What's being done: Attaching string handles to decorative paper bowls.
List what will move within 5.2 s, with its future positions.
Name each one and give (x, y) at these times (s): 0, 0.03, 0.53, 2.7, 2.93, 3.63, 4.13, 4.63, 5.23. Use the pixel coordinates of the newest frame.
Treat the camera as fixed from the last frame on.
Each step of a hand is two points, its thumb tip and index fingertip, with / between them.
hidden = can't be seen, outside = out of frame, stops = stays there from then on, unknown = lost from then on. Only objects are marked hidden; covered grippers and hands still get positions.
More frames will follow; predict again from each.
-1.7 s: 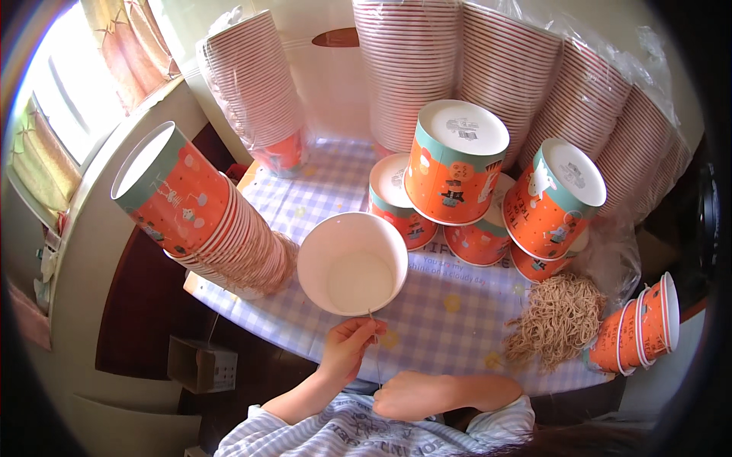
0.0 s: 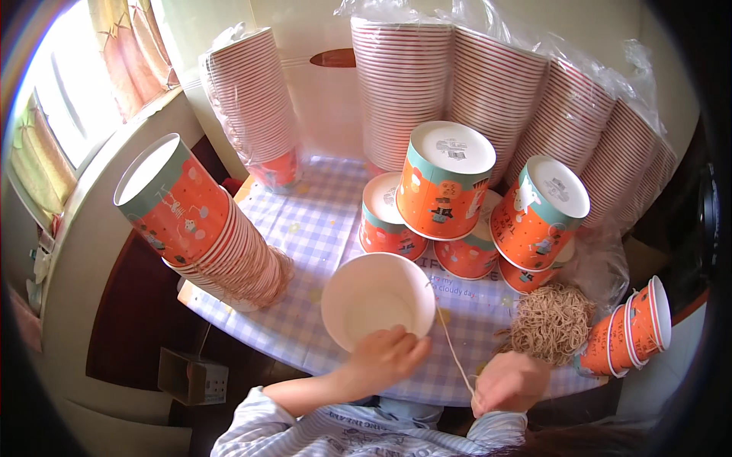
orange paper bowl with white interior: (377, 302) (371, 306) (413, 303) (418, 304) (420, 306) (415, 297) (410, 295) (413, 300) (413, 300)
piece of tan twine: (454, 352) (443, 351) (455, 340) (419, 321) (419, 321) (409, 301) (389, 296) (397, 276) (402, 281)
left hand: (397, 354)/(406, 343) (410, 354)/(416, 345) (431, 351)/(438, 336) (374, 326)/(378, 316) (376, 326)/(379, 315) (366, 313)/(370, 307) (362, 318)/(361, 303) (367, 303)/(366, 292) (374, 309)/(371, 301)
right hand: (478, 409)/(471, 405) (477, 403)/(473, 396) (495, 295)/(488, 277) (392, 325)/(386, 312) (389, 327)/(383, 314) (372, 315)/(379, 310) (390, 303)/(389, 296) (385, 297)/(384, 294) (388, 303)/(387, 298)

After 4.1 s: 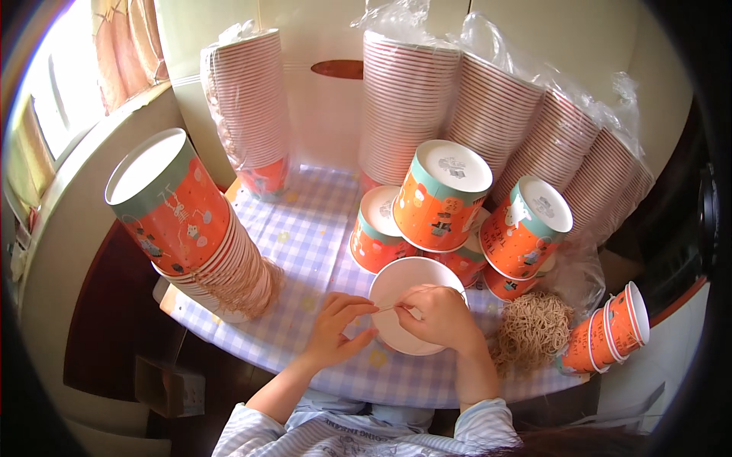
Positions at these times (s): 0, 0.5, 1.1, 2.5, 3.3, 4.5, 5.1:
piece of tan twine: (400, 304) (408, 285) (414, 289) (420, 288) (399, 320) (389, 321) (387, 320)
left hand: (374, 325)/(374, 311) (378, 311)/(377, 300) (385, 317)/(382, 309) (398, 327)/(400, 316) (372, 319)/(377, 321) stops
right hand: (402, 310)/(400, 305) (399, 305)/(398, 301) (402, 310)/(401, 306) (408, 319)/(406, 314) (406, 327)/(408, 324) (385, 324)/(385, 318) (384, 323)/(384, 316)

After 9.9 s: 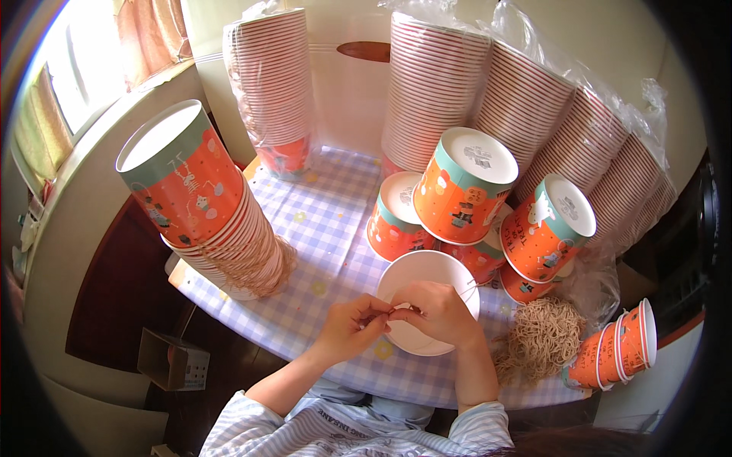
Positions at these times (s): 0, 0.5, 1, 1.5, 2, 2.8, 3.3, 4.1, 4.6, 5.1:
piece of tan twine: (399, 310) (400, 312) (392, 322) (392, 323) (390, 312) (398, 302) (394, 306) (391, 308) stops

